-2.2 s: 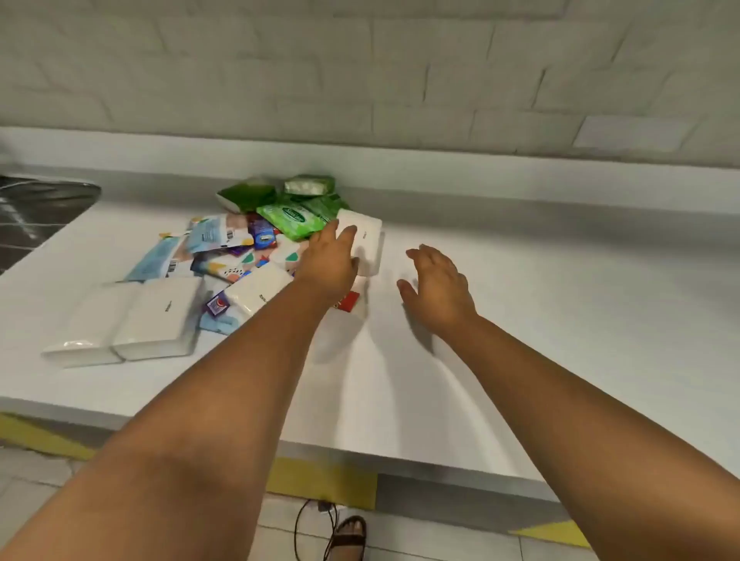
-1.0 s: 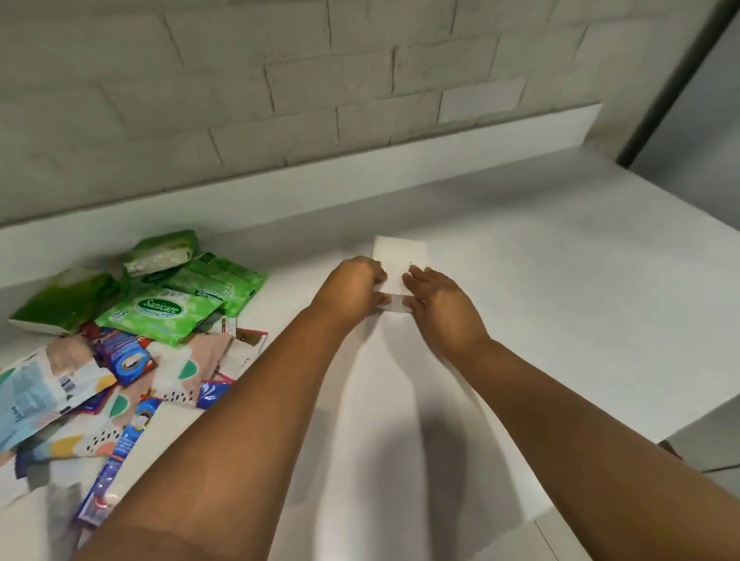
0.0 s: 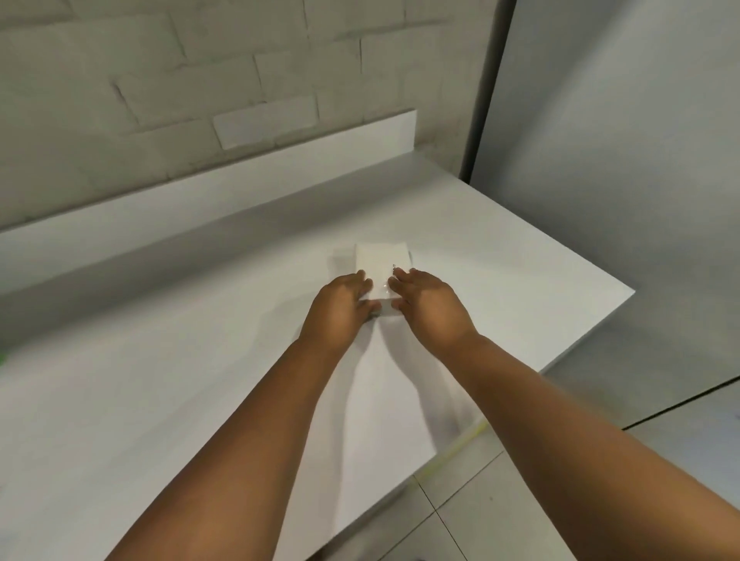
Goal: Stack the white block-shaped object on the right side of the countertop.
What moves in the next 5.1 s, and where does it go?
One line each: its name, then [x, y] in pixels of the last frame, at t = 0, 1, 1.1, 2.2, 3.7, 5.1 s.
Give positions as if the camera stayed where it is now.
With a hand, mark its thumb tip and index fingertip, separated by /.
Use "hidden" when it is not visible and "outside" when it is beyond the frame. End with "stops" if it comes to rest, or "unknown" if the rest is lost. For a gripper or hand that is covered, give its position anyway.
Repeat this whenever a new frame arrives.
white tissue pack: [383, 275] [428, 206] [428, 201] [402, 162] stops
left hand: [376, 302]/[367, 280] [427, 224]/[422, 209] [429, 217]/[424, 203] [408, 175]/[404, 162] [307, 206]/[291, 194] outside
right hand: [402, 305]/[394, 288] [448, 221]/[442, 206] [450, 212]/[444, 197] [427, 167]/[419, 158] [334, 203]/[318, 177] outside

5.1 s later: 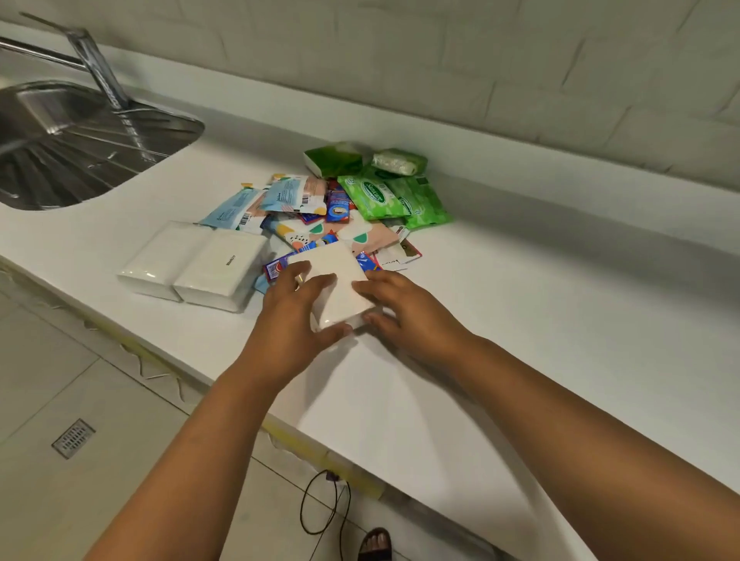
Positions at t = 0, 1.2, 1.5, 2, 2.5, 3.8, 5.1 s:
white tissue pack: [335, 285] [505, 324] [572, 335] outside outside outside outside
left hand: [350, 329]/[332, 276] [482, 359]/[492, 324] [550, 368]/[560, 334] [719, 422]/[737, 388] outside outside outside
right hand: [368, 313]/[357, 280] [505, 366]/[513, 342] [572, 379]/[582, 358] outside outside outside outside

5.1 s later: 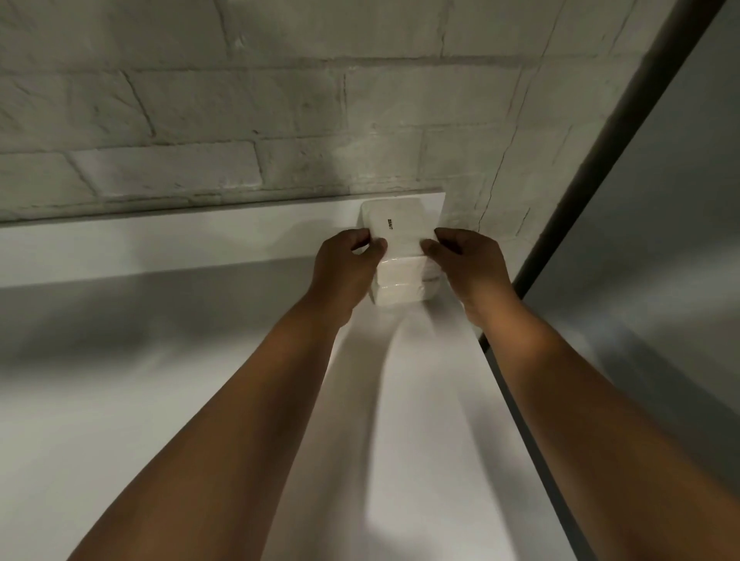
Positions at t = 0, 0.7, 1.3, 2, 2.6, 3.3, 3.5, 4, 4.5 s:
left hand: [385, 241]/[380, 234] [338, 248]/[321, 233] outside outside unknown
right hand: [425, 241]/[423, 234] [390, 240]/[403, 214] outside/[12, 363] outside outside unknown

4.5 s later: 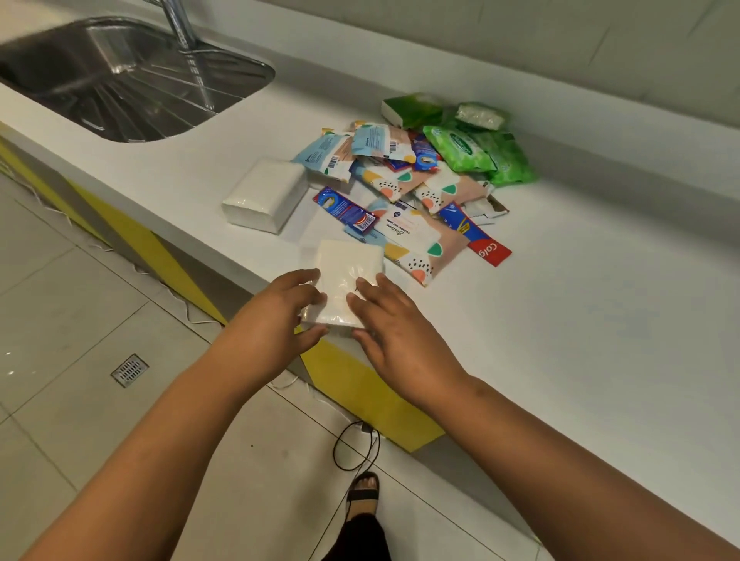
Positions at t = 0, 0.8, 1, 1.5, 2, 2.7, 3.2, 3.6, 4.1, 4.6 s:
white tissue pack: [346, 285] [536, 357] [579, 361] [707, 389] outside outside outside outside outside outside
left hand: [325, 331]/[325, 301] [503, 395]/[511, 334] [542, 396]/[555, 336] [657, 403]/[689, 356] outside outside outside outside outside outside
right hand: [355, 328]/[350, 296] [537, 409]/[538, 368] [575, 414]/[578, 373] [691, 438]/[708, 403] outside outside outside outside outside outside

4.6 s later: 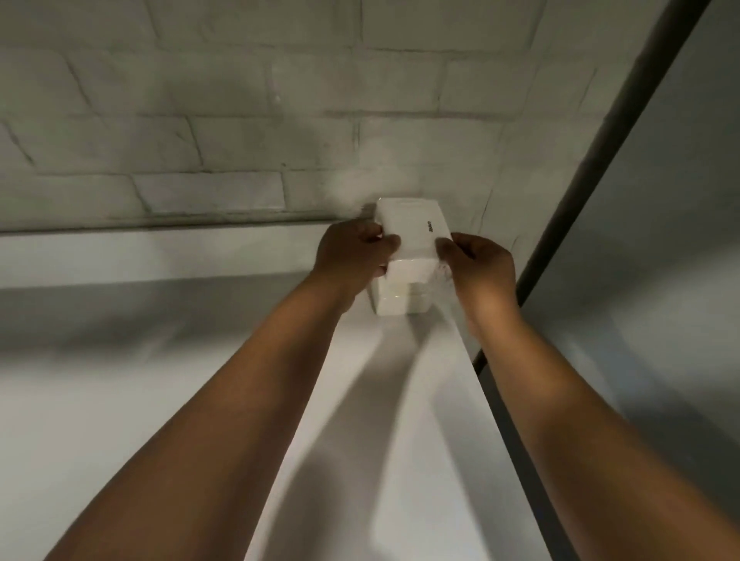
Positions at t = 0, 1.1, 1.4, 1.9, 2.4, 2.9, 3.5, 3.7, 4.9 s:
white tissue pack: [413, 238] [401, 229] stops
left hand: [397, 241]/[397, 241] [387, 221]/[370, 221] [347, 229]/[329, 226] [115, 338]/[104, 324] outside outside unknown
right hand: [444, 240]/[431, 249] [435, 220]/[442, 218] [399, 234]/[409, 214] [163, 354]/[178, 318] outside outside outside outside unknown

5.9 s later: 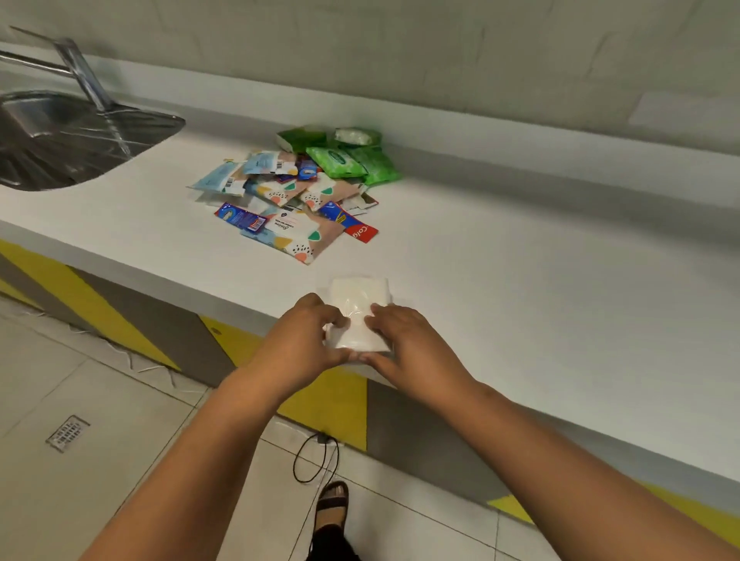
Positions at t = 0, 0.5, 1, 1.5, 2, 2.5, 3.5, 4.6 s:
white tissue pack: [358, 316] [479, 317] [579, 305] [703, 325] outside outside outside outside
left hand: [364, 357]/[349, 322] [476, 352]/[469, 316] [547, 331]/[566, 294] [653, 344]/[686, 314] outside outside outside outside
right hand: [359, 356]/[366, 317] [473, 358]/[486, 324] [563, 329]/[586, 304] [683, 344]/[715, 327] outside outside outside outside

